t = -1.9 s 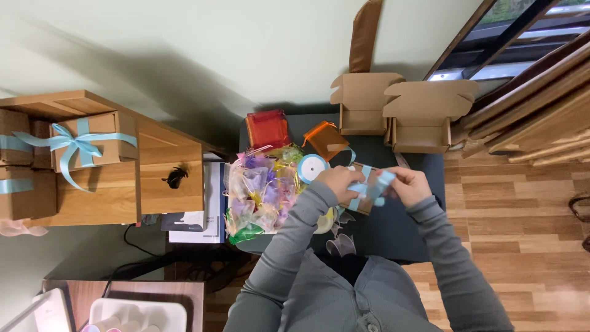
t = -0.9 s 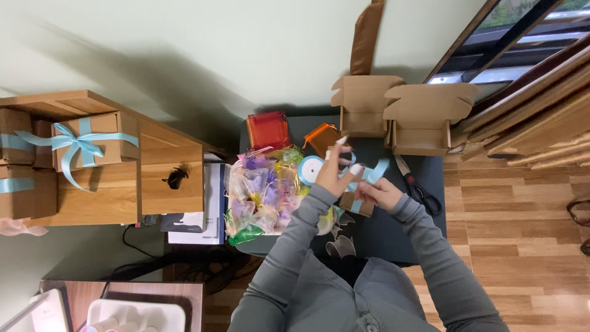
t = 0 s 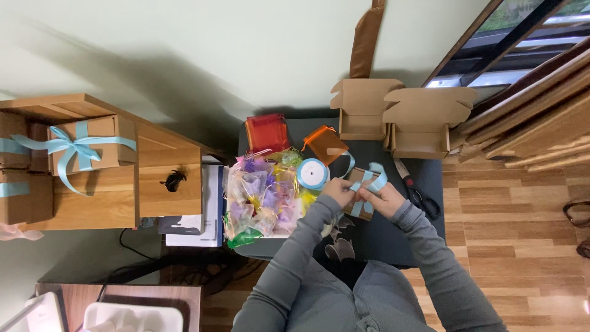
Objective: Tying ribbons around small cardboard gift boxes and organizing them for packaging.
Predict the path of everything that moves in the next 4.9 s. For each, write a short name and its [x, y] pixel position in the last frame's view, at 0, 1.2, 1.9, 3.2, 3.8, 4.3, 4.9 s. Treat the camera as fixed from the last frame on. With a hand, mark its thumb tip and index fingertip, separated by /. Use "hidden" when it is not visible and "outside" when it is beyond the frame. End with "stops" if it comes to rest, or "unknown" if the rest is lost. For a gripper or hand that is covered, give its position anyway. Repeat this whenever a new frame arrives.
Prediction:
left hand: [355, 191]/[354, 189] [330, 195]/[326, 173] [350, 192]/[350, 182] [352, 184]/[357, 184] [349, 184]/[352, 184] [352, 187]/[355, 180] [357, 193]/[358, 183]
right hand: [360, 191]/[360, 199] [393, 189]/[393, 190] [384, 205]/[385, 190] [385, 182]/[377, 185] [380, 190]/[375, 187] [371, 190]/[368, 186] [368, 191]/[366, 185]

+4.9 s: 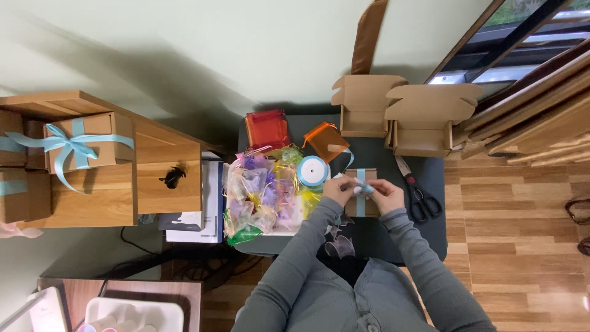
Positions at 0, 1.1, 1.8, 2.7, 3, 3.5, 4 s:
left hand: [357, 190]/[358, 180] [358, 193]/[356, 182] [357, 191]/[358, 184] [343, 182]/[340, 177] [341, 182]/[338, 175] stops
right hand: [368, 188]/[366, 182] [367, 197]/[364, 193] [368, 198]/[366, 192] [380, 206]/[379, 204] [380, 210]/[379, 208] [380, 215]/[380, 214] [379, 216]/[379, 214]

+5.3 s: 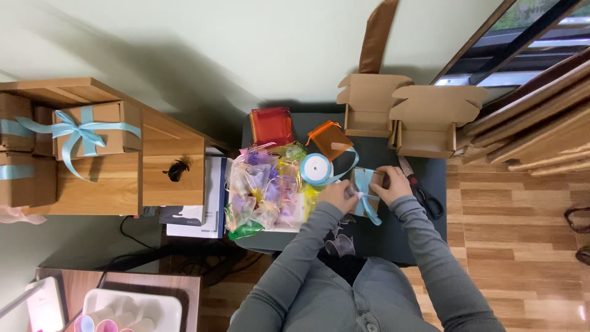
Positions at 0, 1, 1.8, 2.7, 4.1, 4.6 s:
left hand: [363, 197]/[351, 193] [349, 214]/[345, 195] [355, 208]/[343, 194] [368, 194]/[344, 183] [356, 199]/[347, 198] [362, 203]/[365, 186]
right hand: [371, 186]/[379, 171] [371, 183]/[371, 177] [377, 185]/[385, 165] [369, 192]/[377, 173] [376, 184]/[368, 173] [377, 215]/[382, 211]

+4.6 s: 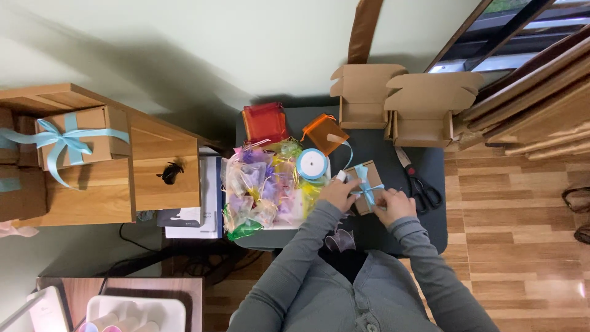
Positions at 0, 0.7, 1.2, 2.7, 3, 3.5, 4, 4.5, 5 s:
small closed cardboard gift box: [365, 187] [365, 184] [365, 184] [366, 182] [363, 179] [309, 173] [206, 145] [132, 121] [83, 113]
light blue satin ribbon: [366, 188] [366, 190] [366, 188] [369, 187] [367, 184] [313, 177] [211, 149] [135, 119] [83, 109]
left hand: [358, 197]/[360, 180] [364, 200]/[357, 183] [368, 210]/[360, 183] [361, 204]/[345, 186] [338, 180]/[330, 174] [281, 182]/[273, 171] [178, 175]/[152, 160] [113, 147]/[92, 141] [73, 138]/[51, 140]
right hand: [374, 209]/[379, 204] [374, 207]/[367, 204] [371, 203]/[374, 200] [385, 191]/[385, 180] [389, 180]/[387, 166] [347, 168]/[340, 159] [256, 136]/[255, 124] [178, 100]/[185, 101] [126, 89]/[131, 86]

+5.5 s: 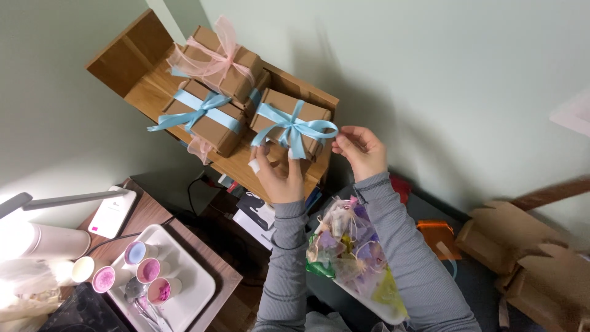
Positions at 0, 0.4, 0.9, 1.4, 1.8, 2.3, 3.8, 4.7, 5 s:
small closed cardboard gift box: [291, 124] [278, 120] [279, 119] [276, 123] [274, 127] [266, 136] [247, 174] [390, 177] [390, 177]
light blue satin ribbon: [294, 124] [281, 117] [281, 115] [277, 122] [274, 125] [265, 133] [247, 167] [390, 178] [390, 178]
left hand: [292, 152]/[265, 141] [287, 148]/[257, 132] [288, 148]/[266, 134] [286, 153]/[257, 139] [280, 156]/[251, 140] [271, 176]/[252, 153] [248, 203]/[217, 187] [428, 248]/[416, 224] [488, 279]/[481, 258]
right hand: [342, 137]/[342, 130] [311, 147]/[315, 131] [308, 149]/[312, 131] [310, 152]/[315, 137] [292, 160]/[306, 116] [280, 162]/[294, 124] [267, 197]/[273, 158] [420, 249]/[428, 223] [484, 278]/[489, 261]

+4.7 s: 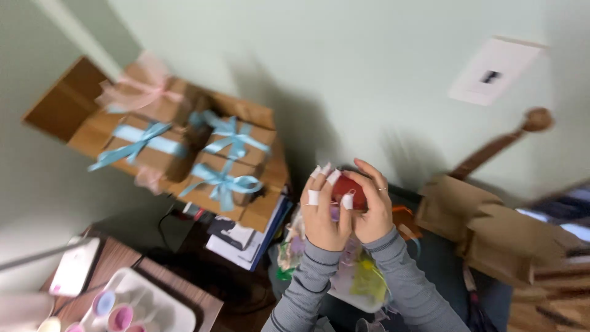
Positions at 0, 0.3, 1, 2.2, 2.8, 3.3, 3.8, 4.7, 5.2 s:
open cardboard box: [509, 244] [509, 244] [462, 200] [459, 234] stops
pale pink organza pouch: hidden hidden hidden [343, 221] [343, 221] [357, 225] [451, 239] [446, 237] [437, 237]
left hand: [346, 195]/[334, 173] [409, 221]/[402, 202] [435, 228]/[423, 212] [429, 248]/[427, 230] [351, 232]/[344, 204] [359, 227]/[358, 223] [435, 248]/[431, 233] [360, 200]/[360, 178] [373, 201]/[372, 184]
right hand: [343, 197]/[348, 172] [408, 221]/[411, 205] [478, 224]/[483, 224] [468, 260]/[475, 262] [416, 245]/[418, 239] [415, 253]/[418, 245] [447, 248]/[463, 248] [447, 243]/[448, 231] [433, 236]/[438, 233]

